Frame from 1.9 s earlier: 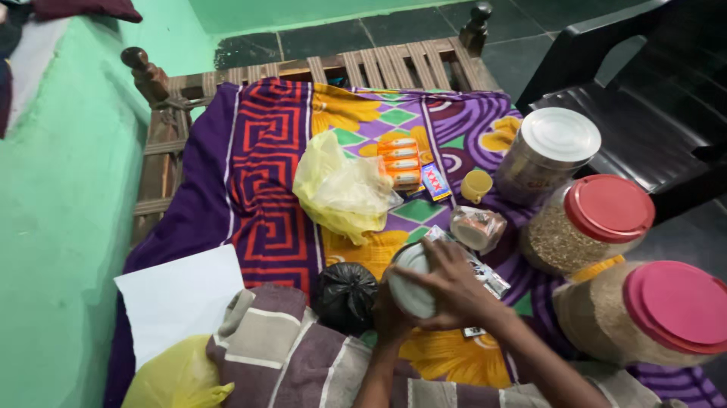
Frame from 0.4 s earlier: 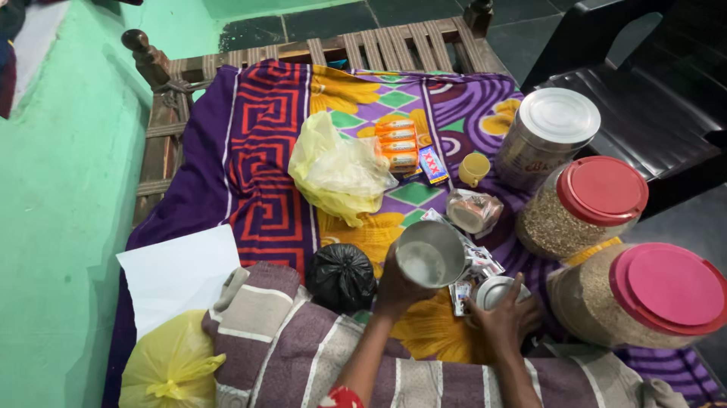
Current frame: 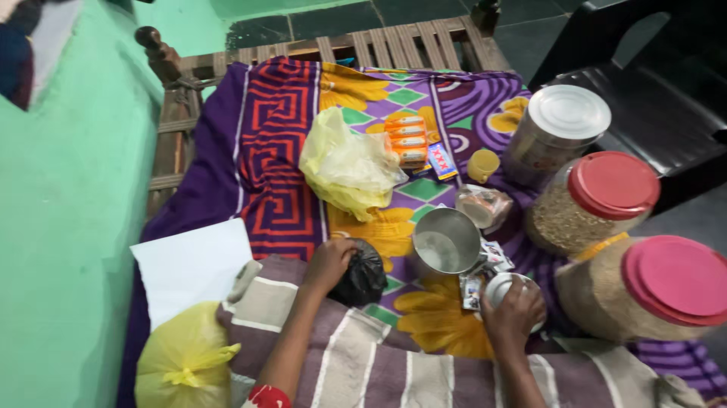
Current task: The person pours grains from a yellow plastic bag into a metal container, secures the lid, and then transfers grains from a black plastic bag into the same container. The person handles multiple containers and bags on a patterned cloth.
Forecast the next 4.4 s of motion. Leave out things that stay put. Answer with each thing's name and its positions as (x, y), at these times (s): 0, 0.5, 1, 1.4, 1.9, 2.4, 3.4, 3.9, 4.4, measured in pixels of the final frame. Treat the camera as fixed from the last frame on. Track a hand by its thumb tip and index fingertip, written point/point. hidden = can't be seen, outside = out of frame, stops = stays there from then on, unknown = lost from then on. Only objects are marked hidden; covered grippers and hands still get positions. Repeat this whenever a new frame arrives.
black plastic bag: (359, 273) (351, 286) (358, 274) (367, 251) (367, 252) (364, 258) (363, 257) (367, 254) (369, 254)
left hand: (354, 251)/(356, 246) (358, 267)/(360, 258) (360, 240)/(354, 236) (360, 229)/(356, 226) (363, 231)/(362, 231) (368, 235)/(360, 229) (363, 229)/(359, 230) (363, 231)/(358, 231) (372, 244)/(368, 233)
right hand: (480, 294)/(514, 278) (362, 268)/(362, 252) (368, 246)/(373, 243) (369, 236)/(366, 227) (367, 236)/(368, 227) (368, 241)/(372, 235) (369, 240)/(368, 230) (370, 237)/(373, 231) (385, 243)/(379, 241)

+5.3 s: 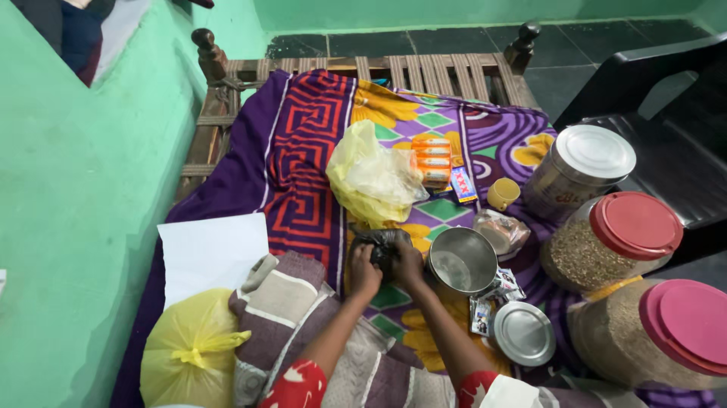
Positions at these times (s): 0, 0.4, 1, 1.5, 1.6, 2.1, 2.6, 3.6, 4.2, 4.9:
black plastic bag: (383, 252) (382, 266) (377, 258) (383, 262) (382, 262) (382, 266) (382, 269) (380, 273) (389, 271) (387, 272)
left hand: (375, 265)/(371, 246) (376, 253)/(375, 248) (360, 247)/(357, 243) (375, 258)/(380, 252) (374, 258)/(381, 251) (378, 252)/(382, 238) (381, 251)/(378, 243) (365, 236)/(362, 237) (368, 257)/(365, 252) (390, 264)/(392, 250)
right hand: (392, 252)/(390, 238) (398, 260)/(390, 238) (407, 259)/(405, 251) (388, 261)/(386, 251) (389, 264)/(388, 255) (395, 256)/(393, 255) (402, 258)/(405, 259) (415, 258)/(416, 253) (418, 262)/(423, 247) (411, 270)/(405, 249)

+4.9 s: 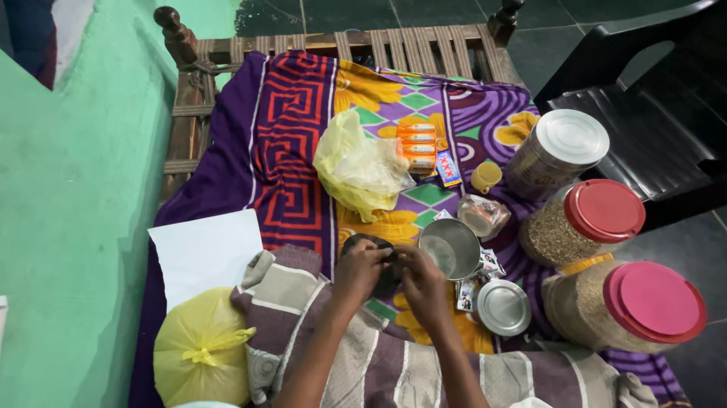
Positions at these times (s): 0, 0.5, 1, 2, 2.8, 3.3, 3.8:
small steel container: (450, 249) (450, 249) (450, 249) (403, 238) (356, 243) stops
black plastic bag: (384, 272) (381, 264) (386, 281) (372, 295) (402, 291) (413, 274) (420, 272)
left hand: (386, 263)/(387, 250) (389, 251)/(382, 247) (392, 244)/(384, 239) (411, 301)/(409, 285) (391, 279)/(394, 267) (404, 245)/(408, 240) (422, 235)/(436, 221)
right hand: (406, 271)/(400, 251) (378, 301)/(397, 273) (407, 277)/(409, 269) (427, 245)/(426, 219) (421, 233)/(415, 221) (430, 270)/(433, 249) (433, 271)/(436, 270)

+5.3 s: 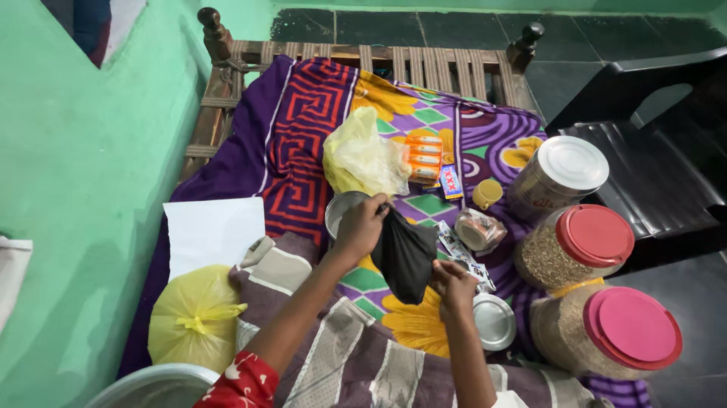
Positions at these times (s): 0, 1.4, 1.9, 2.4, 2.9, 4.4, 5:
black plastic bag: (404, 255) (395, 223) (395, 221) (413, 221) (414, 225) (395, 219) (395, 220)
left hand: (389, 207)/(387, 205) (351, 201)/(359, 196) (351, 200)/(361, 195) (373, 194)/(381, 191) (376, 194)/(381, 187) (349, 197)/(358, 194) (349, 198)/(358, 194)
right hand: (436, 263)/(435, 262) (435, 204)/(435, 200) (430, 198)/(432, 195) (449, 203)/(452, 197) (449, 209)/(453, 208) (431, 196)/(434, 191) (431, 196)/(434, 191)

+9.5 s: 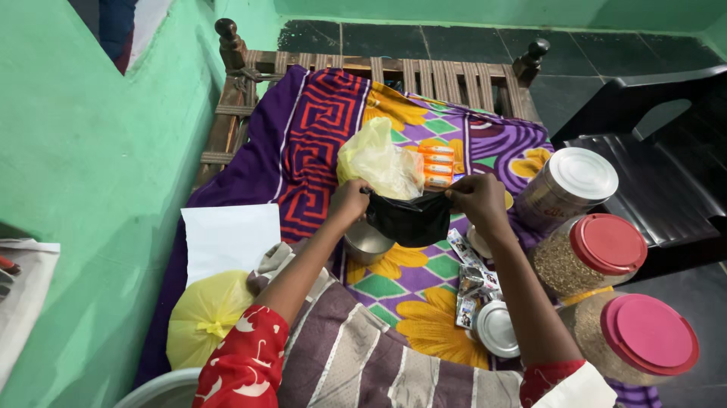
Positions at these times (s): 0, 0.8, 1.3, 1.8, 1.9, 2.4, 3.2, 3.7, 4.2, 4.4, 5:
left hand: (363, 196)/(372, 191) (361, 196)/(370, 193) (364, 196)/(371, 195) (363, 198)/(371, 195) (363, 198)/(371, 197) (362, 198)/(370, 197) (360, 201)/(367, 199) stops
right hand: (447, 192)/(449, 190) (445, 190)/(447, 186) (444, 191)/(447, 188) (442, 190)/(444, 186) (440, 189)/(443, 186) (437, 187)/(440, 186) (433, 185)/(437, 185) (431, 186)/(433, 185) (428, 185)/(431, 184) stops

